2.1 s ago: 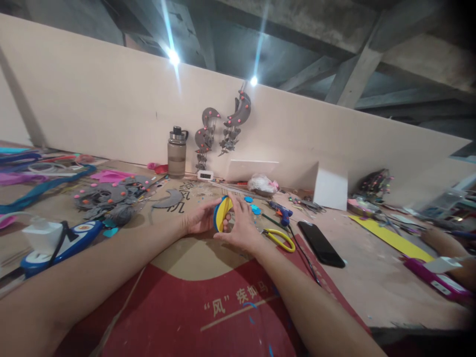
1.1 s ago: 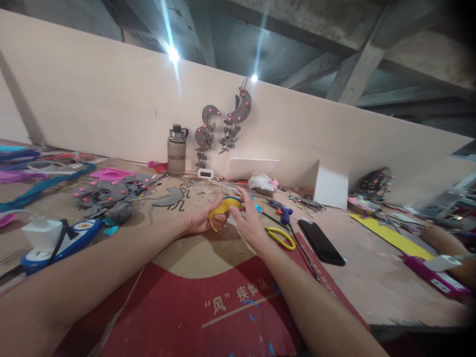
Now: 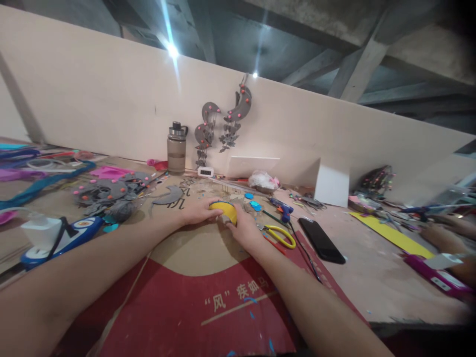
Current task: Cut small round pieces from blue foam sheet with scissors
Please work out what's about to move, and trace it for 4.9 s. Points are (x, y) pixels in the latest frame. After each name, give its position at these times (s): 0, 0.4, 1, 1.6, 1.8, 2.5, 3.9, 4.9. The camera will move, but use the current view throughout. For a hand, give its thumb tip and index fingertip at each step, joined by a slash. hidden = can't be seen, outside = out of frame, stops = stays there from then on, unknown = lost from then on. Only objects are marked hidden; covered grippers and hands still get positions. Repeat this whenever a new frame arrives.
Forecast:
yellow and blue foam crescent: (226, 209) (228, 208) (229, 202) (220, 195) (216, 192) (224, 197) (232, 205) (227, 203)
left hand: (226, 213)/(225, 211) (231, 210)/(230, 210) (231, 208)/(236, 200) (224, 194)/(224, 196) (220, 192)/(220, 194) (224, 197)/(228, 202) (231, 207)/(232, 214) (230, 204)/(229, 210)
right hand: (229, 224)/(228, 209) (234, 218)/(230, 201) (223, 213)/(229, 213) (229, 203)/(225, 212) (224, 213)/(227, 208) (223, 217)/(217, 208) (246, 199)/(246, 203) (231, 214)/(231, 204)

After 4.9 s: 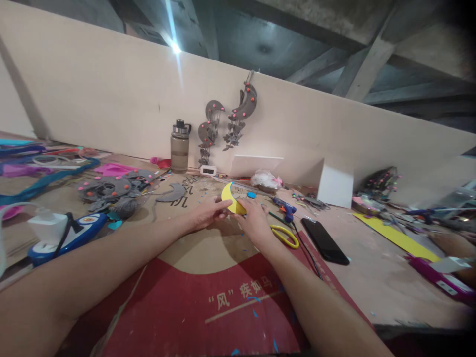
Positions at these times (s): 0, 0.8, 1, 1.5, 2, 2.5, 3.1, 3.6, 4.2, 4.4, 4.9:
left hand: (233, 203)/(232, 209) (225, 196)/(230, 194) (225, 194)/(230, 193) (228, 198)/(232, 194) (221, 187)/(227, 188) (225, 193)/(235, 203) (227, 194)/(234, 206) (233, 201)/(230, 207) (232, 203)/(229, 207) (234, 204)/(229, 206) (233, 203)/(226, 209)
right hand: (234, 213)/(234, 203) (232, 211)/(233, 198) (232, 208)/(233, 200) (229, 210)/(233, 199) (234, 207)/(232, 202) (238, 204)/(235, 192) (239, 205)/(237, 193) (237, 208)/(234, 193) (234, 209)/(238, 193) (240, 203)/(238, 200) (240, 204)/(238, 203)

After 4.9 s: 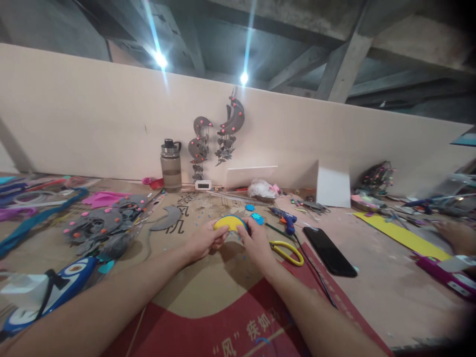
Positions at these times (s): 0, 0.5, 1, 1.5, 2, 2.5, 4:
left hand: (231, 227)/(225, 232) (233, 228)/(227, 230) (232, 228)/(229, 232) (228, 222)/(223, 225) (230, 230)/(228, 230) (219, 213)/(229, 229) (227, 222)/(223, 223)
right hand: (238, 226)/(236, 224) (236, 229)/(233, 216) (239, 227)/(236, 225) (238, 230)/(239, 211) (240, 229)/(231, 224) (241, 226)/(235, 227) (235, 229)/(234, 231)

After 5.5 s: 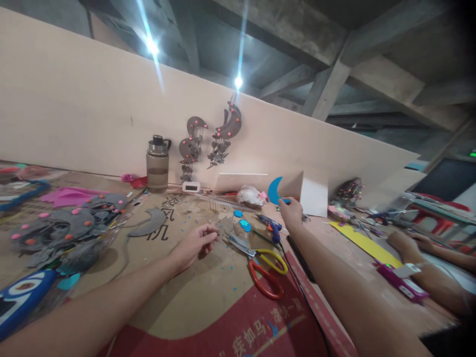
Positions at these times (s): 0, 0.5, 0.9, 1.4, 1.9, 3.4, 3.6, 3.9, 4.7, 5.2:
yellow and blue foam crescent: (274, 191) (269, 192) (262, 192) stops
gray crescent cutout: (152, 223) (152, 223) (152, 223) (152, 223) (152, 223) (152, 223) (152, 223) (152, 223) (169, 249) (174, 211)
gray string: (125, 258) (125, 258) (125, 258) (125, 258) (125, 258) hidden hidden hidden (207, 243) (218, 214)
left hand: (220, 234)/(219, 233) (222, 237)/(220, 239) (222, 236)/(220, 239) (222, 236)/(220, 239) (222, 237)/(220, 239) (240, 181)/(242, 183) (231, 180)/(233, 182) (222, 208)/(215, 216) (174, 252)/(176, 239) (186, 205)/(180, 205)
right hand: (280, 199)/(279, 201) (277, 199)/(276, 199) (265, 197)/(269, 196) (261, 200)/(264, 197) (262, 201)/(266, 194) unknown

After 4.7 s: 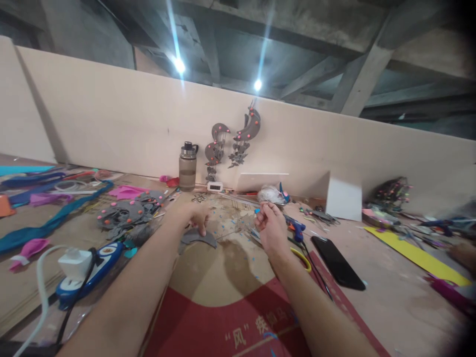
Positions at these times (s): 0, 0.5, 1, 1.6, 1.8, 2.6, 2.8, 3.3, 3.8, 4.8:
gray crescent cutout: (199, 237) (203, 205) (194, 190) (223, 216) (215, 198) (226, 210) (241, 204) (240, 203) (262, 191) (237, 204)
gray string: (231, 233) (240, 208) (251, 209) (232, 232) (227, 226) (198, 265) stops
left hand: (203, 239)/(204, 229) (212, 200)/(207, 200) (198, 181)/(198, 184) (241, 209)/(236, 205) (226, 191)/(222, 190) (243, 209)/(240, 208) (245, 209)/(243, 210) (236, 208)/(236, 210) (256, 257)/(249, 256) (237, 210)/(235, 209)
right hand: (262, 204)/(264, 206) (269, 201)/(268, 201) (310, 195)/(311, 197) (231, 222)/(233, 225) (232, 223)/(235, 227) (246, 212)/(247, 212) (254, 208)/(253, 213) (252, 210)/(250, 209) (275, 203)/(273, 202) (251, 212)/(248, 212)

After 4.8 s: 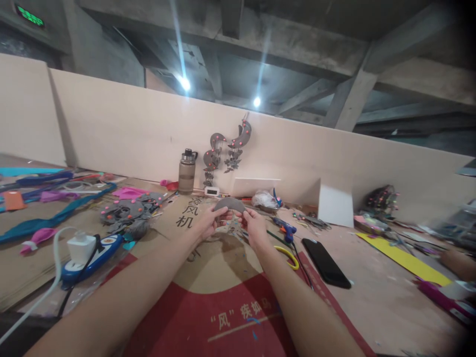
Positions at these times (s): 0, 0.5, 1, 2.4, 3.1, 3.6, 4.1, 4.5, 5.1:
gray crescent cutout: (230, 203) (219, 189) (214, 160) (227, 213) (216, 206) (210, 206) (208, 207) (207, 208) (199, 211)
gray string: (193, 255) (194, 252) hidden (155, 243) stops
left hand: (230, 208)/(228, 208) (220, 193)/(217, 195) (217, 165)/(213, 169) (227, 216)/(224, 214) (218, 210)/(214, 207) (210, 209)/(207, 203) unknown
right hand: (242, 210)/(240, 211) (215, 242)/(215, 236) (185, 209)/(186, 204) (240, 225)/(240, 220) (266, 205)/(263, 205) (271, 224)/(269, 225) (261, 228)/(263, 231) (259, 229)/(262, 230) (265, 224)/(263, 225)

